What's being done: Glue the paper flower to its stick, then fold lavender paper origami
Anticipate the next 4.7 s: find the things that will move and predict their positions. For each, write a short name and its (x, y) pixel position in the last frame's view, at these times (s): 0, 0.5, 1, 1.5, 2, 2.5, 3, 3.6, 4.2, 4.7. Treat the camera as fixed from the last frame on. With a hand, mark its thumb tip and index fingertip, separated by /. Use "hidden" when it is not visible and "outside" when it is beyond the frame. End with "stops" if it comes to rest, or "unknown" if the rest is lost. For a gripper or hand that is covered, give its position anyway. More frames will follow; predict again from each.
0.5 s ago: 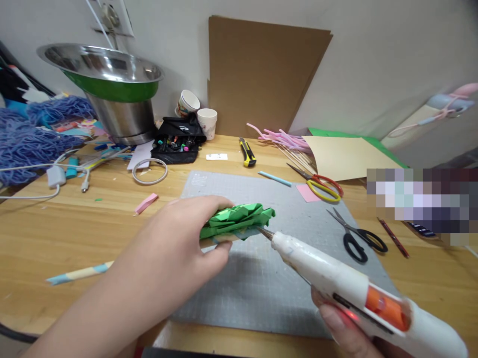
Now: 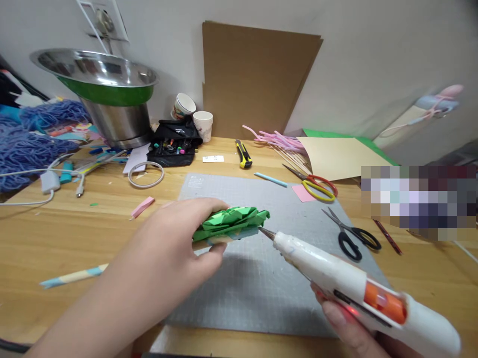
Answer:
green and pink paper flower on a striped stick: (230, 224) (235, 196) (248, 190) (241, 198) (251, 198) (250, 207) (250, 207) (228, 192) (227, 173) (258, 156)
white hot glue gun: hidden (374, 247) (296, 210) (290, 209) stops
left hand: (217, 240)/(232, 218) (232, 218)/(223, 180) (244, 196)/(253, 188) (251, 200)/(244, 198) (229, 187)/(247, 184) (244, 192)/(253, 190) (241, 199)/(254, 199) (204, 186)/(216, 182) (179, 167)/(201, 151) (248, 199)/(248, 202)

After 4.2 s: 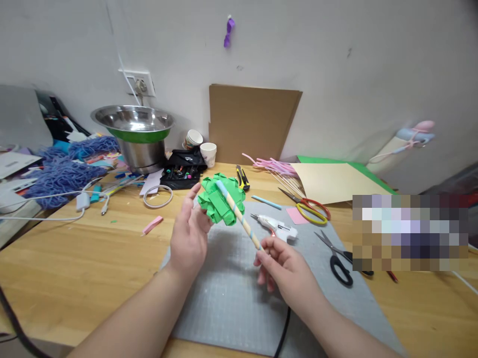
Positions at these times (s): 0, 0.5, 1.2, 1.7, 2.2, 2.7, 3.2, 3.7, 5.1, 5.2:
green and pink paper flower on a striped stick: (223, 200) (250, 185) (227, 191) (238, 193) (231, 194) (241, 195) (233, 187) (239, 184) (255, 188) (257, 189)
left hand: (187, 197)/(204, 183) (241, 221)/(242, 224) (244, 221)/(245, 227) (243, 217)/(253, 224) (243, 216)/(250, 226) (243, 219)/(254, 230) (245, 221)/(247, 224) (258, 246)/(252, 240) (262, 243)/(256, 241) (264, 244)/(258, 240)
right hand: (255, 249)/(257, 253) (260, 244)/(252, 247) (249, 253)/(239, 253) (251, 258)/(243, 260) (249, 262)/(238, 260) (247, 260)/(240, 264) (245, 265)/(237, 261) (246, 262)/(240, 263) (246, 261)/(241, 268) (247, 261)/(243, 269)

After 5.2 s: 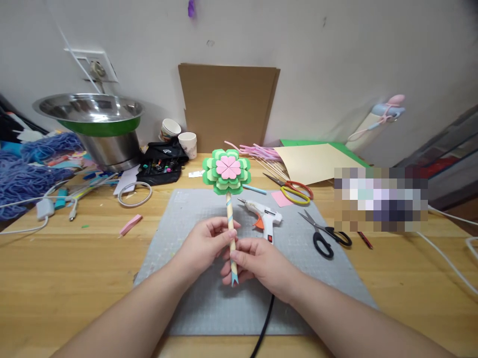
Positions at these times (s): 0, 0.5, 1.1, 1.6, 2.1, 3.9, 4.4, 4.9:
green and pink paper flower on a striped stick: (227, 173) (220, 177) (222, 179) (197, 182) (197, 189) (194, 193) (201, 186) (208, 180)
white hot glue gun: (266, 216) (266, 216) (266, 216) (266, 216) (265, 218) hidden (36, 259) (36, 259)
left hand: (243, 230)/(239, 228) (233, 219)/(234, 221) (233, 219)/(232, 223) (180, 210)/(176, 215) (180, 211)/(177, 209) unknown
right hand: (226, 250)/(225, 258) (224, 257)/(224, 262) (225, 253)/(222, 256) (274, 204)/(275, 213) (256, 229)/(278, 250) (244, 336)/(263, 344) (275, 292)/(273, 290) unknown

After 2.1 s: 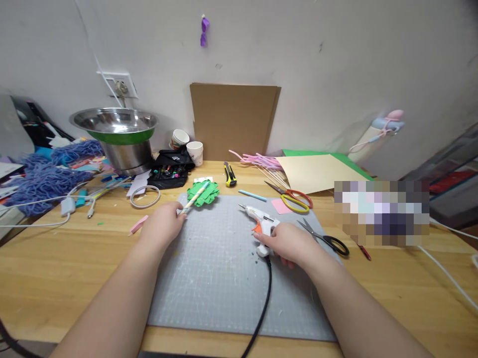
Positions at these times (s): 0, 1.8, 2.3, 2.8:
green and pink paper flower on a striped stick: (202, 194) (199, 197) (206, 191) (211, 186)
white hot glue gun: (264, 224) hidden (64, 248) (64, 248)
right hand: (254, 234)/(275, 255) (237, 327)/(255, 339) (267, 291)/(266, 290) unknown

